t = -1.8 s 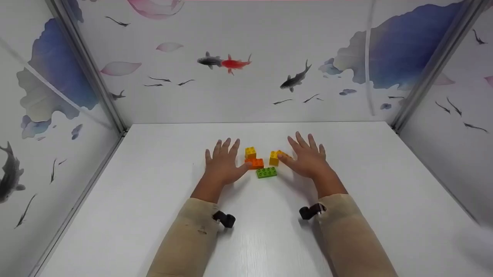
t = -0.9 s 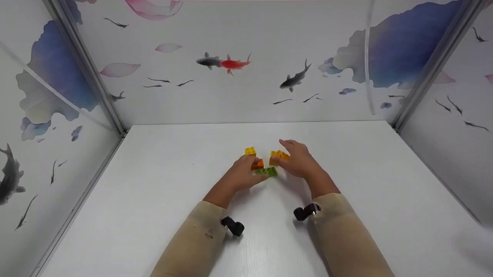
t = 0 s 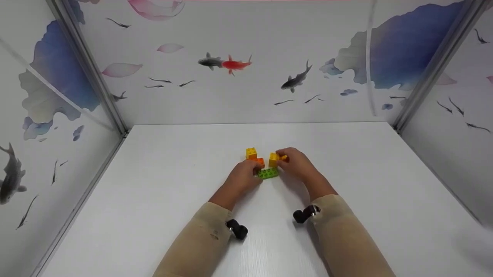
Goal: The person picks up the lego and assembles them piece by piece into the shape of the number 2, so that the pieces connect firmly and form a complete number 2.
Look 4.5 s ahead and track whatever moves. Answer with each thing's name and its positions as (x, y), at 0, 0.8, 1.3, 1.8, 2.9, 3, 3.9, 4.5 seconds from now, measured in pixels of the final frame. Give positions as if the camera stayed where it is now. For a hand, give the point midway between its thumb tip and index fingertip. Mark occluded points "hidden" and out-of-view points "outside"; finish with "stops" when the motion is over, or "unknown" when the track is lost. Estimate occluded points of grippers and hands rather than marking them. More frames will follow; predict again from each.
green flat lego brick: (268, 173) (263, 178) (260, 180) stops
yellow square lego brick: (273, 160) (266, 161) (256, 168) (253, 173) stops
left hand: (266, 174) (259, 178) (254, 179) (253, 181) (255, 173) stops
right hand: (280, 158) (272, 159) (262, 165) (258, 172) stops

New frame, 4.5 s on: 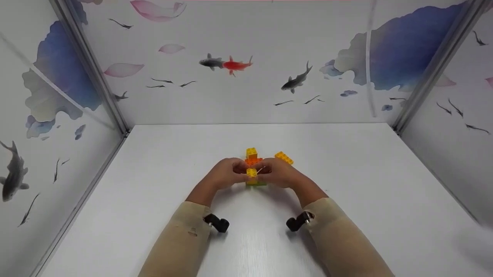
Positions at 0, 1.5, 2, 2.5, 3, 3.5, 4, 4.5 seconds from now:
right hand: (257, 175) (261, 163) (267, 159) (270, 161) (267, 166) (265, 168) stops

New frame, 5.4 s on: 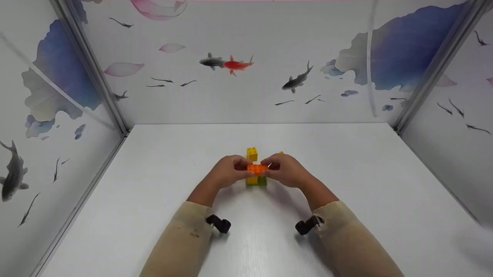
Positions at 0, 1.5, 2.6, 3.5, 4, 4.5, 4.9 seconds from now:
yellow square lego brick: (252, 154) (252, 154) (260, 150) (264, 159) (263, 163) stops
right hand: (265, 170) (256, 152) (265, 147) (269, 156) (268, 159) stops

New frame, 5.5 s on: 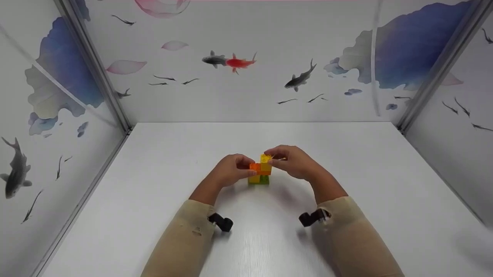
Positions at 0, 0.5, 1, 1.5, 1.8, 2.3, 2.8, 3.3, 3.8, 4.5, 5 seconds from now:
yellow flat lego brick: hidden hidden hidden (286, 157) (286, 157) (287, 157) (287, 156) (285, 150) (276, 147) (261, 155) (260, 156)
right hand: (270, 159) (270, 160) (276, 155) (288, 154) (292, 157) (293, 161) (295, 160) (292, 153) (284, 150) (269, 156) (267, 155)

